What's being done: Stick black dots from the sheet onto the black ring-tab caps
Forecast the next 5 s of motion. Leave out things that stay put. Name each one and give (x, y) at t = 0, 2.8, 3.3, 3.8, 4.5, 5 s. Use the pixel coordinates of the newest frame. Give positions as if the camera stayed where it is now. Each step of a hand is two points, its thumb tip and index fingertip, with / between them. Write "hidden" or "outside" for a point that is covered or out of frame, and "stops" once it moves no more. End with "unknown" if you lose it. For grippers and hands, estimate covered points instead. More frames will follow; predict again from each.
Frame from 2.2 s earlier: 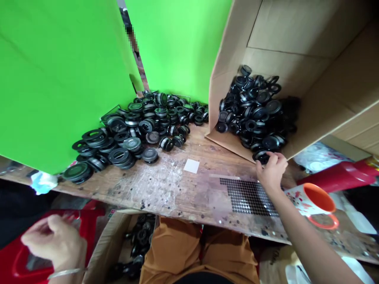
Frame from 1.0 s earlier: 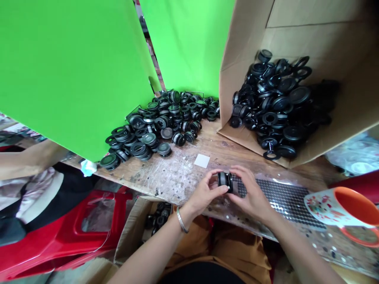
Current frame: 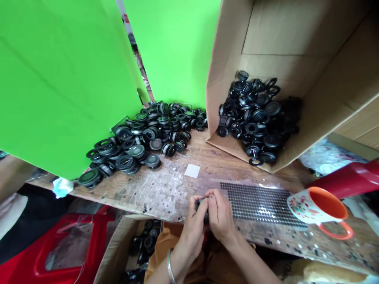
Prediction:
black ring-tab cap: (203, 207) (207, 213) (206, 213) (205, 214) (207, 214) (203, 217)
left hand: (208, 200)/(204, 202) (194, 196)/(201, 204) (193, 195)/(201, 202) (194, 196)/(201, 203) (195, 200)/(201, 204) (192, 199)/(199, 205)
right hand: (213, 197)/(208, 198) (227, 200)/(224, 198) (234, 201)/(234, 204) (218, 210)/(217, 213) (218, 224)/(211, 218) (209, 220)/(201, 207)

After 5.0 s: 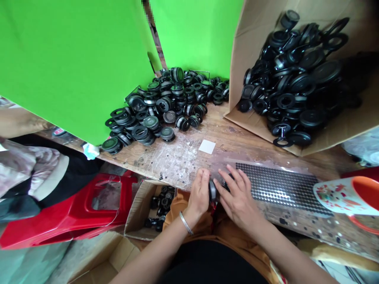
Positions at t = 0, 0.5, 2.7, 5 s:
black ring-tab cap: (215, 190) (216, 189) (210, 183) (214, 182)
right hand: (221, 193)/(213, 180) (229, 193)/(227, 175) (222, 189)/(220, 191) (229, 177)/(229, 179)

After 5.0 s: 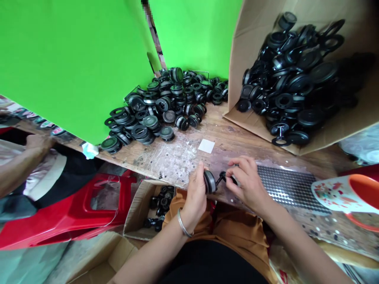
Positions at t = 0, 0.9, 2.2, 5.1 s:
black ring-tab cap: (280, 134) (280, 134) (280, 134) (225, 179)
right hand: (229, 176)/(228, 178) (235, 181)/(229, 181) (187, 173)/(184, 164) (243, 188)/(242, 185)

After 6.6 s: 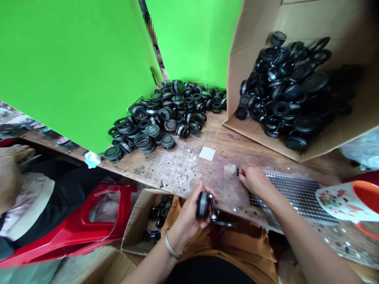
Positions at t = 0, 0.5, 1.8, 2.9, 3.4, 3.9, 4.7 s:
black ring-tab cap: (207, 207) (210, 210) (206, 202) (202, 201) (196, 198) (198, 199) (213, 204)
left hand: (203, 182)/(214, 196) (208, 185)/(215, 197) (204, 178)/(212, 192) (195, 179)/(202, 190) (190, 176)/(198, 187) (193, 177)/(200, 188) (202, 189)/(211, 183)
right hand: (243, 175)/(241, 178) (218, 198)/(221, 204) (240, 174)/(239, 179) (212, 203)/(209, 208) (213, 215)/(201, 210) (214, 210)/(203, 211) (225, 194)/(224, 201)

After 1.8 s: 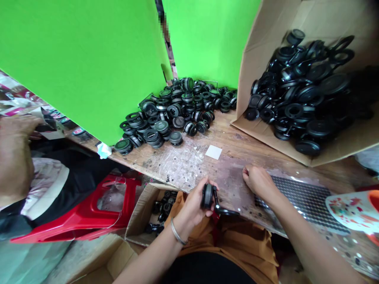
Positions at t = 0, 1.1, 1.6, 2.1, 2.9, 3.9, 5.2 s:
black ring-tab cap: (211, 198) (208, 196) (202, 193) (203, 194) (219, 200) (213, 202) (207, 194)
left hand: (210, 175)/(217, 189) (202, 175)/(208, 187) (197, 172)/(204, 183) (199, 173)/(206, 184) (210, 185)/(218, 179) (216, 210)/(212, 190) (197, 171)/(207, 188)
right hand: (246, 174)/(245, 179) (217, 200)/(214, 204) (219, 211)/(206, 205) (220, 207)/(209, 207) (232, 191)/(230, 198) (228, 217)/(223, 217) (252, 176)/(249, 179)

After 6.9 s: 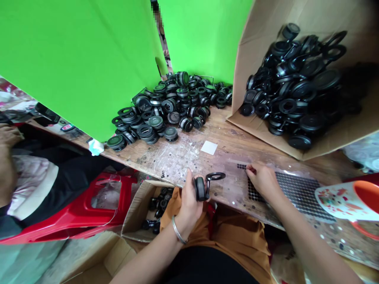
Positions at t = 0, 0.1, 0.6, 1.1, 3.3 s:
black ring-tab cap: (203, 187) (203, 187) (203, 188) (206, 192) (163, 212)
left hand: (191, 167)/(202, 183) (188, 168)/(204, 184) (183, 169)/(202, 184) (189, 172)/(205, 187) (164, 189)/(171, 203)
right hand: (250, 169)/(247, 172) (249, 169)/(247, 172) (239, 176)/(239, 179) (219, 184)/(218, 185) (207, 211)/(201, 191)

